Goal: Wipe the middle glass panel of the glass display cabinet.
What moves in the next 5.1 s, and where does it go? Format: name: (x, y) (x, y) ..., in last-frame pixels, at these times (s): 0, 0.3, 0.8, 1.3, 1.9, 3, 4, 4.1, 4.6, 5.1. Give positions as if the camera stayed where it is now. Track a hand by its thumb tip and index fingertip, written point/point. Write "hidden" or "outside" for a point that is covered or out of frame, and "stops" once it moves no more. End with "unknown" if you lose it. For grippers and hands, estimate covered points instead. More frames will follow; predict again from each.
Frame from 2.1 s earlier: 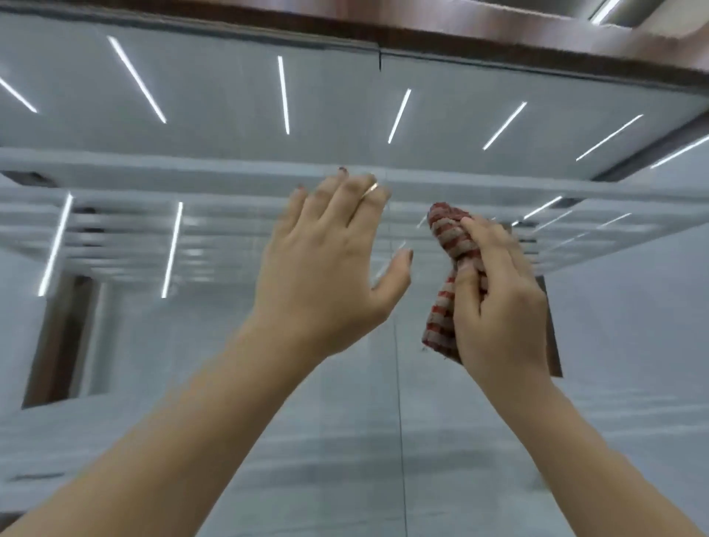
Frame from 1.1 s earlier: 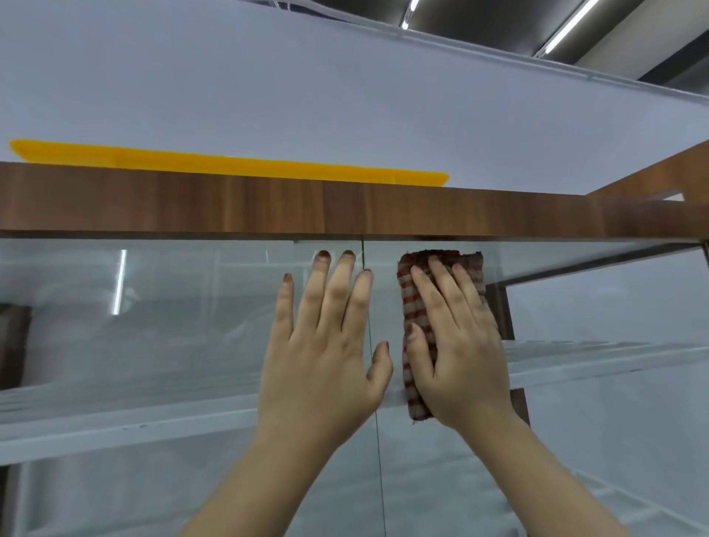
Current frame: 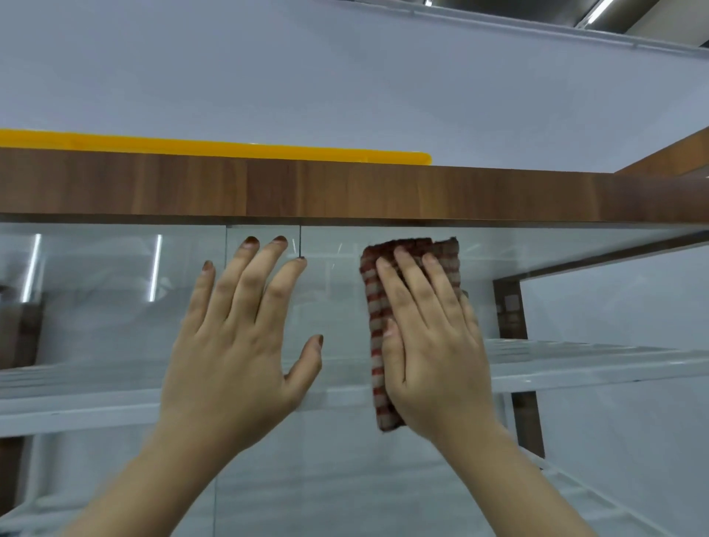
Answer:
red and grey striped cloth: (412, 330) (490, 331) (496, 337) (594, 343) (621, 333) outside outside outside (636, 400) (540, 457)
left hand: (314, 337)/(293, 261) (315, 338)/(294, 261) (429, 341)/(404, 270) (431, 331)/(404, 268) (433, 330)/(403, 267) (570, 326)/(533, 266) (566, 325)/(532, 265) (565, 325)/(532, 264) (566, 326)/(534, 268) (369, 486)/(352, 399)
right hand: (391, 316)/(388, 257) (471, 317)/(469, 261) (469, 322)/(472, 264) (572, 333)/(570, 278) (601, 320)/(601, 267) (687, 330)/(692, 278) outside outside (613, 389)/(618, 331) (543, 445)/(523, 398)

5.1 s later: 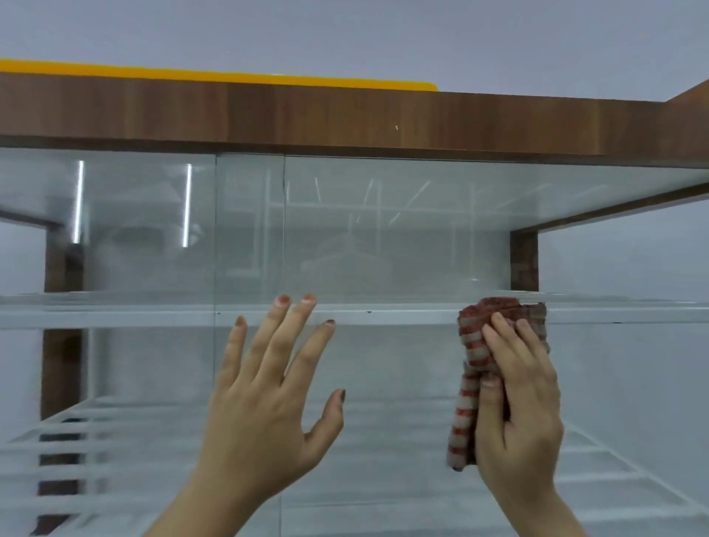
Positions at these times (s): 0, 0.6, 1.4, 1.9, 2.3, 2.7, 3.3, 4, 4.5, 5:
red and grey striped cloth: (494, 376) (384, 391) (463, 408) (499, 386) (528, 397) (556, 380) (577, 374) (671, 393) outside outside
left hand: (338, 389)/(328, 318) (322, 384)/(309, 316) (321, 384)/(308, 315) (321, 384)/(306, 316) (419, 396)/(401, 320) (464, 374)/(443, 306) (462, 374)/(443, 304) (558, 384)/(532, 312) (574, 377)/(553, 308) (574, 376)/(553, 309)
right hand: (498, 366)/(488, 327) (368, 377)/(375, 321) (449, 393)/(466, 339) (481, 373)/(491, 318) (503, 382)/(513, 327) (529, 366)/(535, 310) (549, 362)/(550, 308) (637, 381)/(655, 326) (707, 353)/outside (706, 345)/outside

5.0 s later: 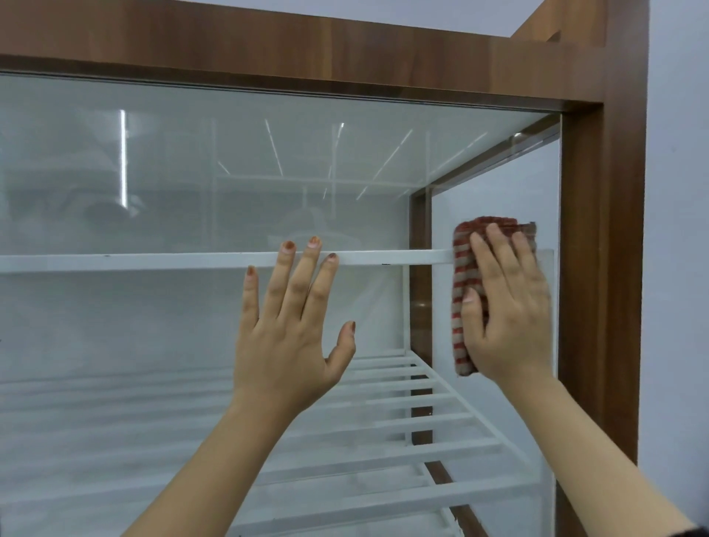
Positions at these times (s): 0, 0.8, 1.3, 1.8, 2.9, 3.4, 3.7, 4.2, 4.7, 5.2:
red and grey striped cloth: (494, 295) (493, 348) (153, 462) (55, 447) (99, 450) (202, 431) (208, 431) (295, 441) (372, 415) (377, 419)
left hand: (344, 319)/(324, 252) (342, 329)/(326, 256) (22, 428)/outside (4, 433)/outside (0, 434)/outside outside (145, 431)/(120, 355) (174, 415)/(150, 345) (172, 415)/(145, 347) (315, 408)/(300, 343)
right hand: (470, 284)/(482, 233) (492, 333)/(496, 302) (163, 446)/(159, 396) (33, 432)/(42, 375) (83, 433)/(85, 374) (187, 415)/(203, 360) (188, 412)/(201, 355) (276, 424)/(294, 371) (353, 401)/(368, 348) (353, 405)/(367, 354)

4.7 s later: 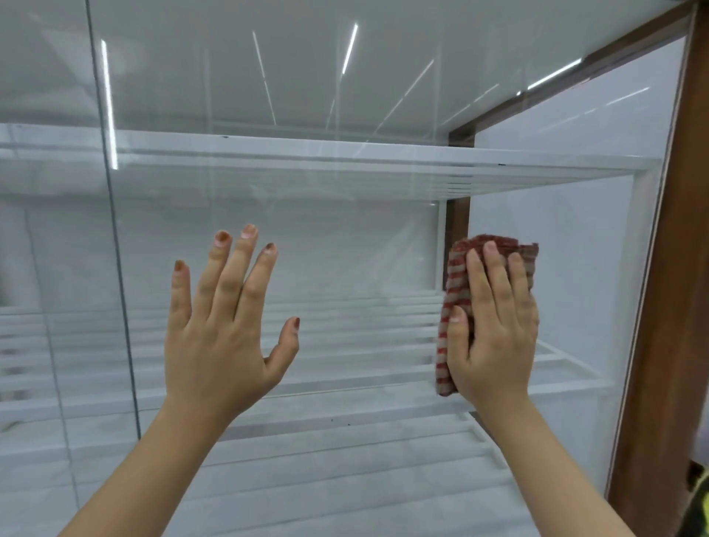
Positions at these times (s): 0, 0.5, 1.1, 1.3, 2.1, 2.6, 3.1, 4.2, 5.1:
red and grey striped cloth: (484, 313) (490, 317) (563, 329) (562, 307) (577, 347) (372, 440) (248, 472) (218, 489) (318, 480)
left hand: (289, 310)/(263, 240) (425, 308)/(411, 244) (426, 304)/(413, 241) (426, 302)/(413, 241) (428, 303)/(414, 243) (214, 437)/(196, 371) (162, 486)/(122, 434) (154, 534)/(128, 466) (152, 534)/(126, 466)
right hand: (462, 301)/(479, 251) (463, 305)/(479, 256) (535, 317)/(553, 270) (533, 298)/(544, 250) (560, 337)/(569, 299) (373, 432)/(365, 386) (232, 466)/(213, 429) (174, 512)/(173, 440) (282, 487)/(294, 425)

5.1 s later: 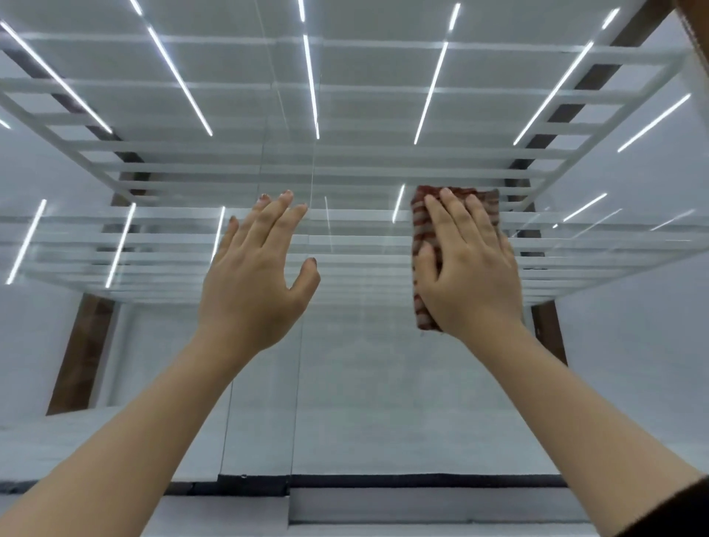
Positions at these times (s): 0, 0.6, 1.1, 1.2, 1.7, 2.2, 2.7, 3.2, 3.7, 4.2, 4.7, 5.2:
red and grey striped cloth: (455, 257) (488, 313) (500, 270) (535, 270) (509, 322) (608, 302) (615, 344) (669, 290) (652, 340) outside (702, 350) (570, 350)
left hand: (312, 257)/(301, 201) (356, 271)/(331, 219) (401, 301)/(378, 248) (401, 301)/(378, 248) (398, 301)/(376, 247) (400, 301)/(377, 247) (494, 324)/(461, 264) (538, 330)/(505, 272) (540, 331)/(506, 273) (540, 331)/(506, 273) (538, 330)/(507, 271) (505, 321)/(494, 265)
right hand: (425, 241)/(432, 193) (455, 299)/(463, 248) (471, 257)/(472, 206) (506, 257)/(508, 207) (478, 310)/(476, 258) (581, 287)/(580, 237) (581, 330)/(582, 276) (641, 276)/(634, 225) (618, 328)/(604, 274) outside (668, 330)/(680, 278) (531, 336)/(538, 296)

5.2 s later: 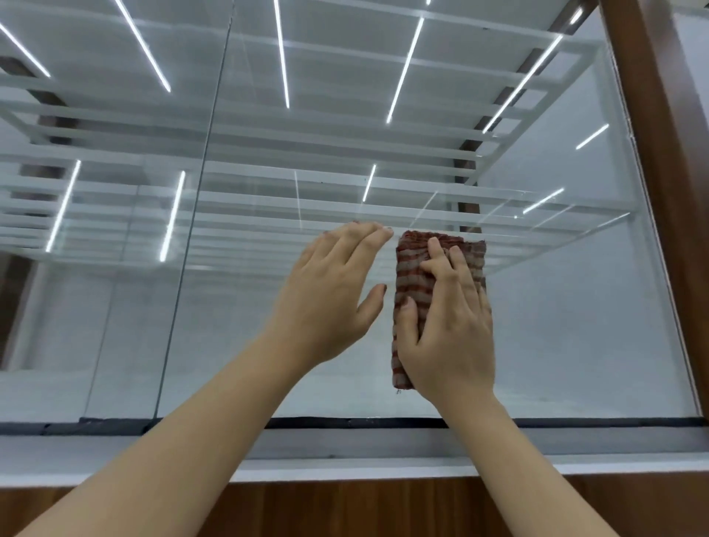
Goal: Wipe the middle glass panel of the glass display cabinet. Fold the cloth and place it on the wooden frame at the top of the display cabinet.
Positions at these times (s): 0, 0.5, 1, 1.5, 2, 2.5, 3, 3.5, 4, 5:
red and grey striped cloth: (439, 309) (451, 328) (429, 319) (430, 303) (432, 304) (420, 194) outside outside outside outside
left hand: (383, 280)/(384, 228) (405, 287)/(412, 272) (375, 294)/(365, 291) (390, 307)/(393, 276) (395, 300)/(389, 279) (384, 192)/(380, 181) outside outside outside outside
right hand: (407, 295)/(420, 259) (421, 333)/(436, 292) (433, 349)/(443, 295) (454, 328)/(457, 288) (458, 328)/(462, 299) (451, 197)/(450, 196) outside outside outside outside

